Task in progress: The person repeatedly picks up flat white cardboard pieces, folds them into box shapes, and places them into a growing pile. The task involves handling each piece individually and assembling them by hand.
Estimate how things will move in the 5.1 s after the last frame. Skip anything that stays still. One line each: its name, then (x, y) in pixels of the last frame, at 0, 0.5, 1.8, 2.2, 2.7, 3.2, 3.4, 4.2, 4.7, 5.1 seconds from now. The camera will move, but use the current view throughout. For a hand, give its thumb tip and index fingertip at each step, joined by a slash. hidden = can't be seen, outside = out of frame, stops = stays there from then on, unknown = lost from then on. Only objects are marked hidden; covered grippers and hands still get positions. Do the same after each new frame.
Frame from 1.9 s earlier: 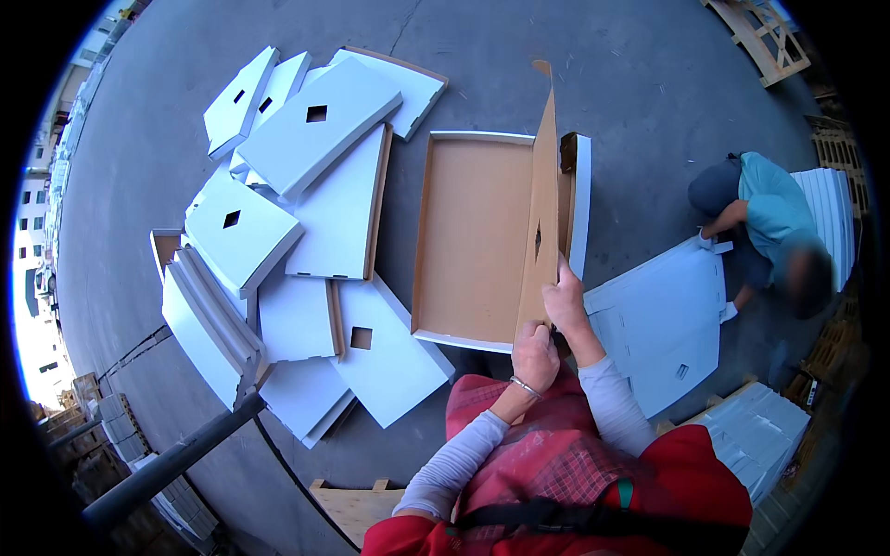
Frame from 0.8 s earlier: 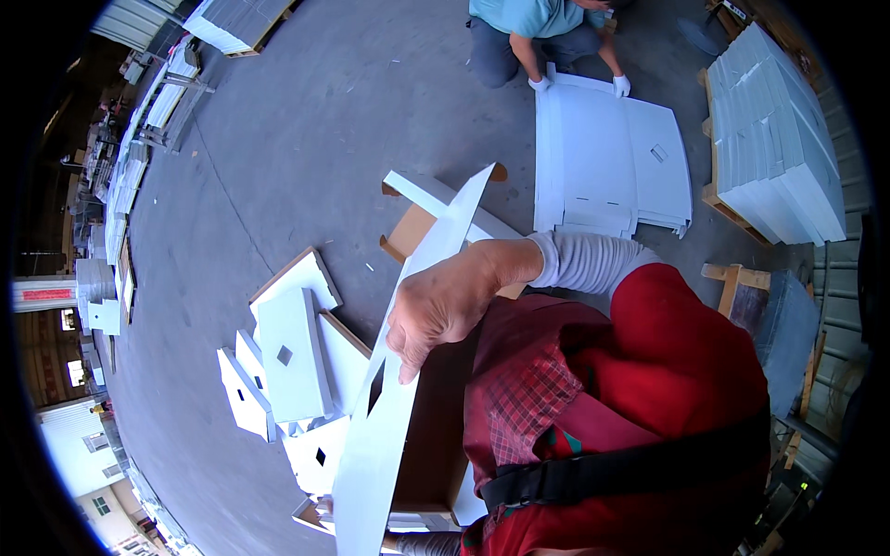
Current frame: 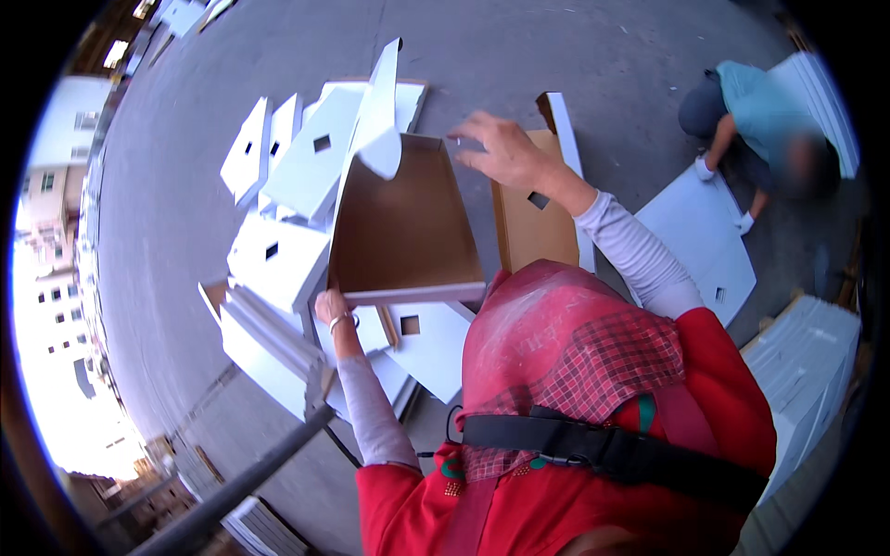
white cardboard box with diamond cutout: (389, 208) (345, 198) (319, 302) (303, 332) (342, 324) (353, 329) (347, 325) (405, 292) (383, 259) (357, 278)
left hand: (332, 279)/(330, 282) (352, 305)/(358, 301) (432, 306)/(434, 311) (454, 327)/(452, 334) (445, 316)/(452, 322) (444, 314)/(455, 334) (445, 316)/(445, 341) (446, 322)/(435, 321) (452, 297)/(452, 296) (312, 259)/(330, 212)
right hand: (461, 156)/(454, 135) (436, 225)/(449, 240) (440, 265)/(447, 257) (461, 282)/(458, 271) (431, 299)/(443, 264) (424, 295)/(440, 260) (430, 282)/(442, 249) (479, 239)/(469, 218) (455, 226)/(434, 202) (486, 239)/(458, 194)

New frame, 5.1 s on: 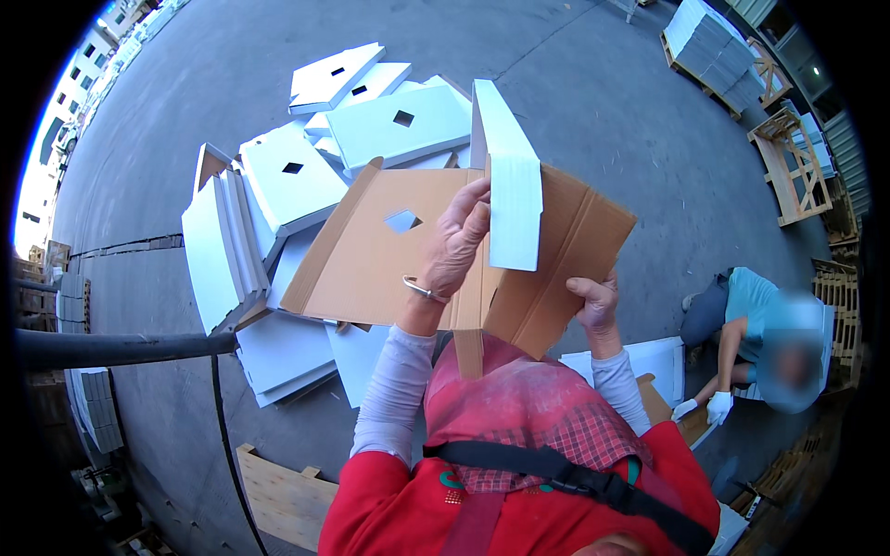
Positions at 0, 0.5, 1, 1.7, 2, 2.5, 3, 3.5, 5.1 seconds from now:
white cardboard box with diamond cutout: (466, 243) (470, 254) (423, 95) (433, 165) (423, 222) (432, 207) (416, 222) (407, 285) (468, 284)
left hand: (483, 199)/(494, 178) (464, 105)/(502, 117) (511, 90)/(502, 67) (560, 210)/(567, 189) (396, 173)/(411, 144) (464, 196)/(447, 169) (530, 243)/(520, 217) (468, 273)/(471, 254) (503, 295)/(514, 283)
right hand: (575, 286)/(577, 242) (579, 351)/(581, 292) (614, 310)/(617, 274) (609, 236)/(632, 200) (566, 280)/(591, 238) (549, 288)/(593, 243) (538, 294)/(549, 247) (537, 331)/(526, 284) (553, 327)/(538, 283)

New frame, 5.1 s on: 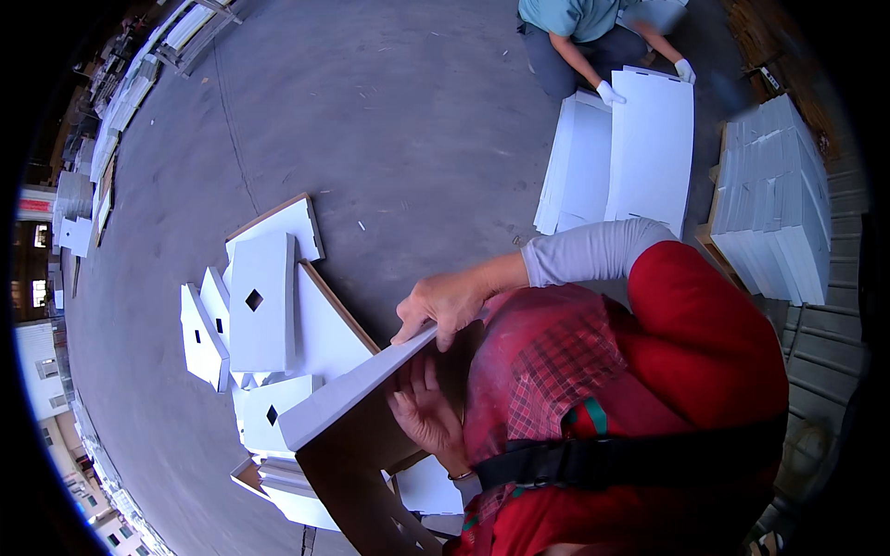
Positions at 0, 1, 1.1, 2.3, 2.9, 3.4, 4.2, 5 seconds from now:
white cardboard box with diamond cutout: (369, 431) (370, 382) (364, 375) (406, 275) (418, 236) (364, 239) (343, 224) (375, 225)
left hand: (393, 394)/(391, 368) (402, 347)/(401, 341) (413, 346)/(410, 340) (542, 277)/(544, 264) (546, 256)/(536, 234) (505, 226)/(505, 221) (376, 183)/(379, 184) (319, 211)/(303, 215)
right hand: (448, 348)/(396, 351) (448, 296)/(416, 295) (449, 289)/(418, 287) (534, 239)/(503, 208) (508, 174)/(480, 141) (457, 156)/(427, 126) (487, 267)/(473, 202) (476, 137)/(455, 107)

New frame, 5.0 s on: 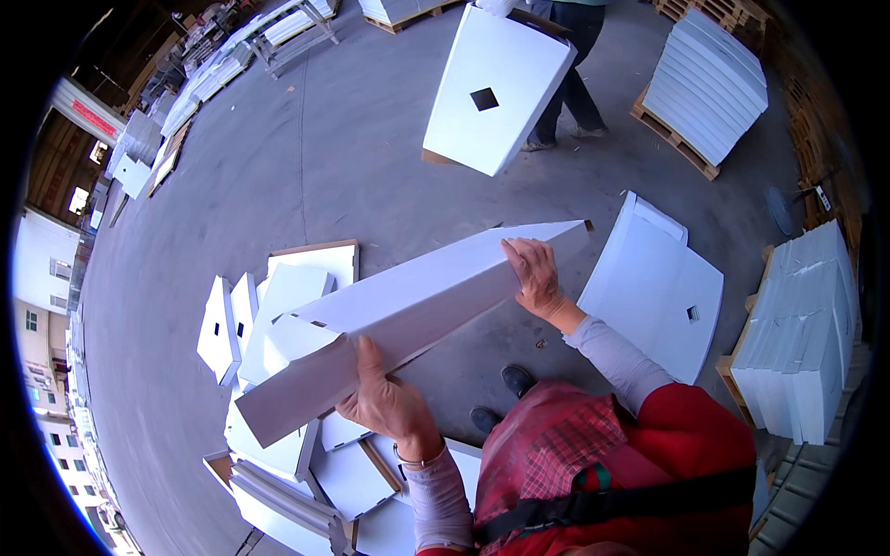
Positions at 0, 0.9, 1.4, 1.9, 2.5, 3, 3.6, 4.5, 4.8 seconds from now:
white cardboard box with diamond cutout: (410, 306) (512, 279) (602, 198) (558, 214) (574, 279) (540, 281) stops
white cardboard box with diamond cutout: (466, 466) (466, 466) (466, 466) (466, 466) (466, 466) (466, 466) (466, 466) (425, 471) (406, 483)
left hand: (355, 343)/(342, 336) (421, 394)/(422, 389) (438, 424)/(434, 422) (483, 430)/(475, 425) (486, 444)/(481, 439) (470, 468)/(471, 470) (475, 499)/(495, 501) (452, 493)/(464, 490) (430, 508)/(436, 508)
right hand: (514, 274)/(500, 246) (562, 241)/(552, 230) (669, 143)/(670, 140) (602, 252)/(586, 240) (584, 336)/(566, 329) (548, 400)/(543, 393) (531, 388)/(532, 383) (500, 411)/(500, 406) (481, 425)/(481, 420)

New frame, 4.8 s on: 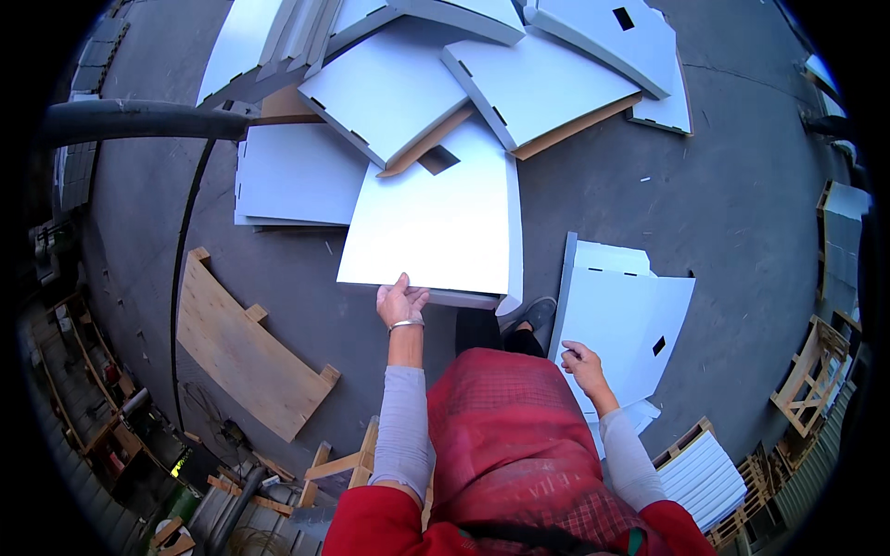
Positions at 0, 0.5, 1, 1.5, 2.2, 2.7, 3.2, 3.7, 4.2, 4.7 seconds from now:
white cardboard box with diamond cutout: (438, 222) (502, 305) (623, 288) (797, 290) (836, 347) (825, 362) (836, 318) (820, 364) (834, 366) (817, 339)
left hand: (401, 274)/(400, 279) (430, 351)/(426, 351) (526, 409)/(482, 387) (714, 503)/(760, 445) (738, 470)/(784, 472) (760, 460)/(783, 490) unknown
right hand: (565, 354)/(563, 343) (519, 381)/(522, 348) (709, 340)/(707, 328) (779, 428)/(779, 412) (795, 481)/(802, 468) (803, 484)/(806, 470) (773, 462)/(778, 440) unknown

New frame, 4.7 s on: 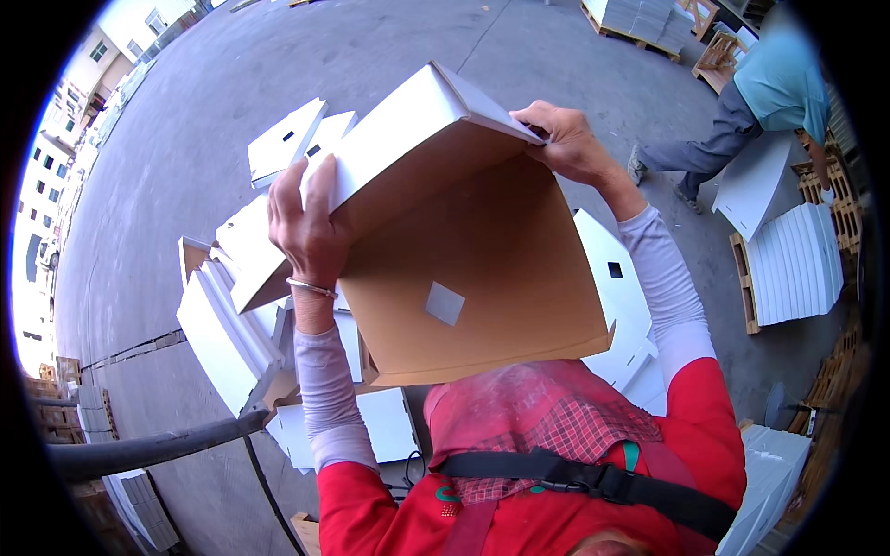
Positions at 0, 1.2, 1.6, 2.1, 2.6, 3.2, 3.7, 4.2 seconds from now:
white cardboard box with diamond cutout: (438, 229) (480, 250) (484, 262) (471, 279) (486, 254) (489, 220) (473, 258) (322, 162)
left hand: (330, 187)/(330, 159) (480, 212)/(439, 183) (484, 243)/(458, 212) (507, 267)/(480, 244) (444, 250)/(429, 214) (396, 311)/(444, 244) (336, 237)/(349, 223) (514, 248)/(507, 239)
right hand: (525, 142)/(509, 121) (528, 167)/(486, 149) (533, 189)/(492, 172) (532, 210)/(492, 187) (527, 202)/(510, 169) (593, 164)/(580, 162) (611, 223)/(594, 204) (524, 257)/(540, 161)

